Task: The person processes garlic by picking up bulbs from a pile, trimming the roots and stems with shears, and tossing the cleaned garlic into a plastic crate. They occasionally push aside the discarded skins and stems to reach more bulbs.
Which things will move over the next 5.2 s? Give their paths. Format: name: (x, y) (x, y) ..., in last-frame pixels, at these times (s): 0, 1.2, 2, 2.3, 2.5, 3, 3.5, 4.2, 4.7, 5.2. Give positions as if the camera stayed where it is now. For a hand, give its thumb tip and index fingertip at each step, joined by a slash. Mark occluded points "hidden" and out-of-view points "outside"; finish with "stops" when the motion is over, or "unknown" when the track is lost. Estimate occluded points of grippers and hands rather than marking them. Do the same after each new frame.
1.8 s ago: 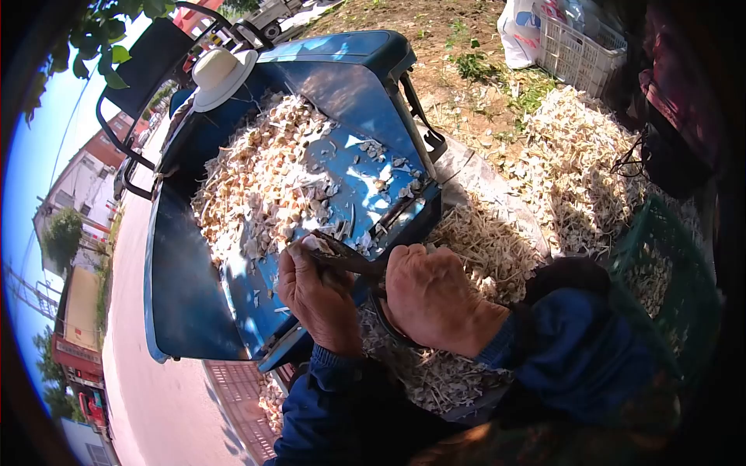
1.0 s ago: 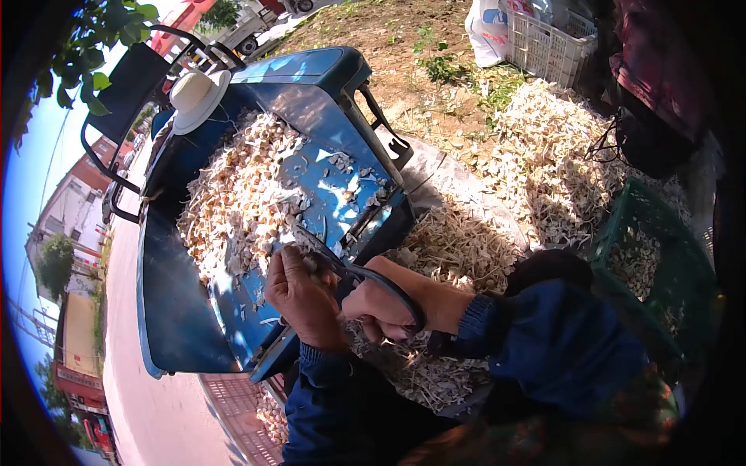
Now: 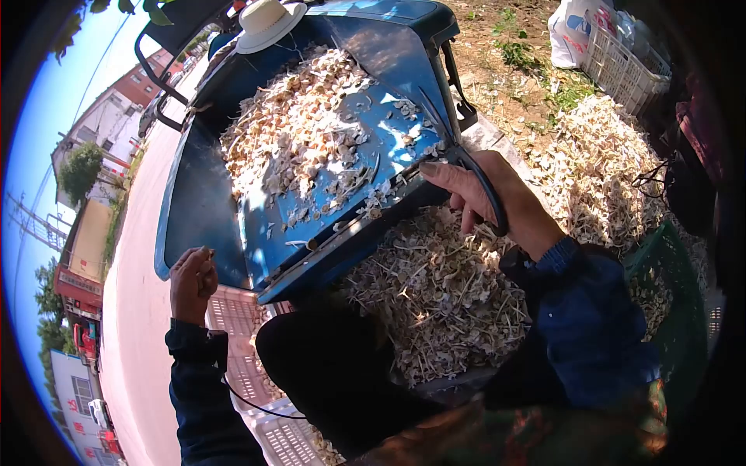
black-handled metal shears: (459, 156) (403, 234) (408, 216) (411, 205) (428, 197) (428, 188) (406, 216) (410, 205) (445, 168) (436, 196)
garlic bulb: hidden hidden (364, 189) (378, 216) (289, 213) hidden hidden hidden hidden hidden
garlic bulb: hidden hidden hidden hidden hidden hidden (347, 202) (364, 210) hidden hidden
left hand: (199, 249)/(207, 256) (304, 177)/(300, 178) (364, 190)/(377, 192) (381, 217)/(386, 215) (282, 194)/(285, 194) (296, 198)/(292, 195) (339, 212)/(333, 163) (357, 214)/(360, 181) (346, 144)/(346, 143) (331, 158)/(336, 159)
right hand: (420, 166)/(445, 191) (394, 250)/(402, 265) (398, 243)/(435, 229) (414, 195)/(411, 247) (426, 194)/(433, 243) (422, 192)/(436, 234) (393, 246)/(436, 232) (408, 208)/(416, 255) (441, 167)/(449, 219) (416, 207)/(453, 229)

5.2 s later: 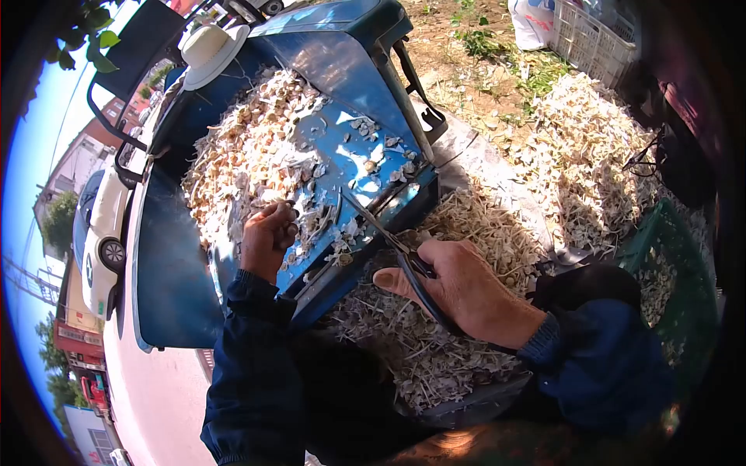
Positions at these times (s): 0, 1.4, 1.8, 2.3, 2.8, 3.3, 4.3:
black-handled metal shears: (406, 256) (397, 231) (395, 284) (400, 294) (408, 314) (416, 282) (437, 240)
garlic bulb: (283, 218) (346, 263) (331, 278) (346, 290) (348, 294) hidden hidden
left hand: (283, 208)/(289, 207) (359, 275)/(352, 237) (348, 293)/(344, 257) (365, 302)/(364, 280) (363, 302)/(363, 279) (228, 394)/(211, 378) (302, 196)/(302, 193)
right hand: (381, 282)/(433, 289) (377, 275)/(387, 279) (391, 335)/(432, 279) (434, 301)/(437, 287) (404, 333)/(428, 318) (388, 318)/(443, 291) (411, 265)/(456, 261)

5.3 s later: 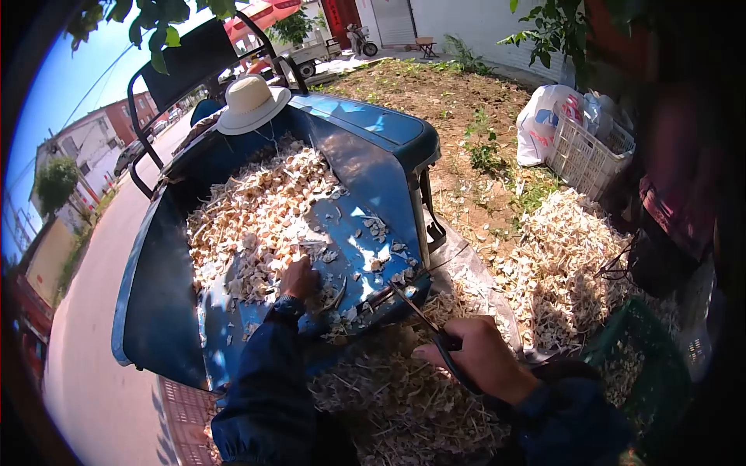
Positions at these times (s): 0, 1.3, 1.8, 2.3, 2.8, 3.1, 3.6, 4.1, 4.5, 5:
black-handled metal shears: (441, 337) (398, 322) (412, 325) (424, 323) (422, 327) (416, 327) (372, 353) (380, 365) (404, 350) (408, 357)
garlic bulb: hidden hidden hidden hidden hidden hidden (306, 312) (346, 338) (257, 327) hidden
left hand: (313, 270)/(307, 270) (290, 304)/(298, 310) (311, 252)/(311, 248) (269, 272)/(270, 263) (294, 282)/(289, 282) (269, 278)/(269, 278) (297, 312)/(308, 305) (337, 332)/(335, 322) (252, 310)/(260, 310) (270, 322)/(270, 310)
right hand: (419, 356)/(451, 353) (399, 317)/(383, 357) (404, 319)/(408, 368) (421, 324)/(422, 370) (413, 330)/(415, 359) (407, 329)/(413, 364) (352, 365)/(393, 376) (362, 382)/(396, 387) (385, 372)/(418, 368) (389, 373)/(422, 374)

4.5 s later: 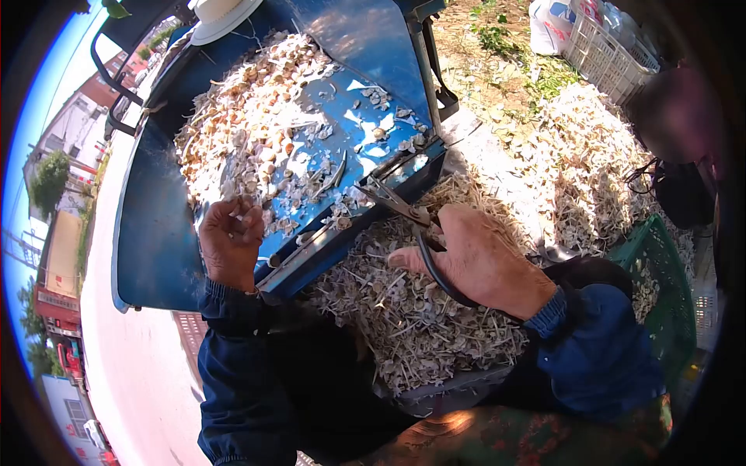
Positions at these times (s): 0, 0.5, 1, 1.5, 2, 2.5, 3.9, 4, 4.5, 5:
black-handled metal shears: (420, 224) (424, 233) (435, 234) (439, 218) (467, 197) (469, 188) (456, 197) (456, 195) (465, 191) (408, 208)
left hand: (231, 200)/(241, 199) (263, 217)/(263, 204) (234, 231)/(235, 229) (277, 179)/(280, 173) (220, 240)/(224, 243) (223, 271)/(220, 257) (256, 180)/(258, 177) (255, 184)/(257, 180) (264, 177)/(262, 183) (261, 166)/(281, 159)
right hand: (396, 254)/(439, 250) (401, 257)/(444, 258) (412, 256)/(458, 262) (420, 236)/(443, 245) (442, 224)/(480, 235) (448, 215)/(476, 225) (447, 216)/(465, 231) (445, 212)/(461, 228) (441, 208)/(469, 222) (388, 236)/(426, 234)

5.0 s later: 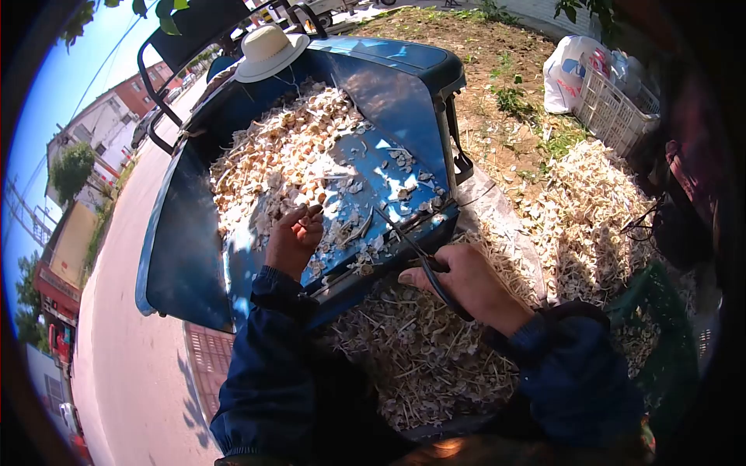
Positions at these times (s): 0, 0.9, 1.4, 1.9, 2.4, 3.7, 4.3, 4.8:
black-handled metal shears: (424, 260) (413, 277) (391, 276) (385, 274) (395, 258) (437, 243) (430, 235) (452, 245)
garlic bulb: (310, 218) (351, 263) (381, 296) (368, 286) (357, 277) hidden hidden hidden
left hand: (302, 212)/(320, 208) (350, 271)/(374, 250) (382, 284)/(401, 286) (379, 279)/(399, 286) (354, 257)/(365, 260) (233, 325)/(235, 321) (289, 245)/(291, 245) (281, 263)/(284, 260)
right hand: (407, 280)/(437, 281) (405, 311)/(440, 288) (384, 298)/(399, 289) (382, 295)/(393, 283) (378, 291)/(399, 280) (422, 268)/(432, 269) (418, 267)/(436, 267) (437, 270)/(457, 271)

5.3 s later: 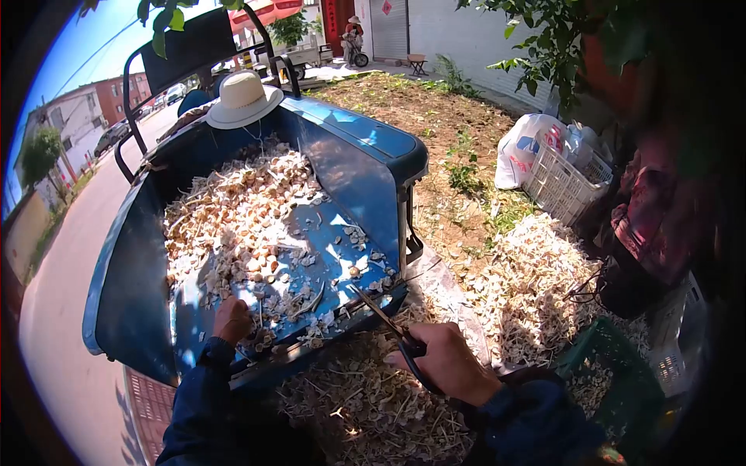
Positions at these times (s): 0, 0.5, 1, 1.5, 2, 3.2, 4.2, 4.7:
black-handled metal shears: (402, 339) (379, 346) (364, 348) (376, 360) (389, 363) (371, 373) (349, 382) (348, 374)
garlic bulb: hidden (262, 312) (321, 322) (340, 341) (354, 346) (335, 360) (325, 369) (322, 366)
left hand: (247, 311)/(246, 311) (261, 316)/(265, 304) (318, 325)/(324, 307) (339, 347)/(342, 331) (355, 347)/(358, 344) (332, 364)/(335, 355) (320, 365)/(330, 360) (326, 355)/(335, 349)
right hand: (388, 358)/(419, 352) (355, 371)/(394, 358) (349, 380)/(387, 351) (363, 388)/(399, 361) (394, 384)/(413, 374) (381, 390)/(400, 377) (362, 401)/(374, 401) (363, 393)/(373, 381)

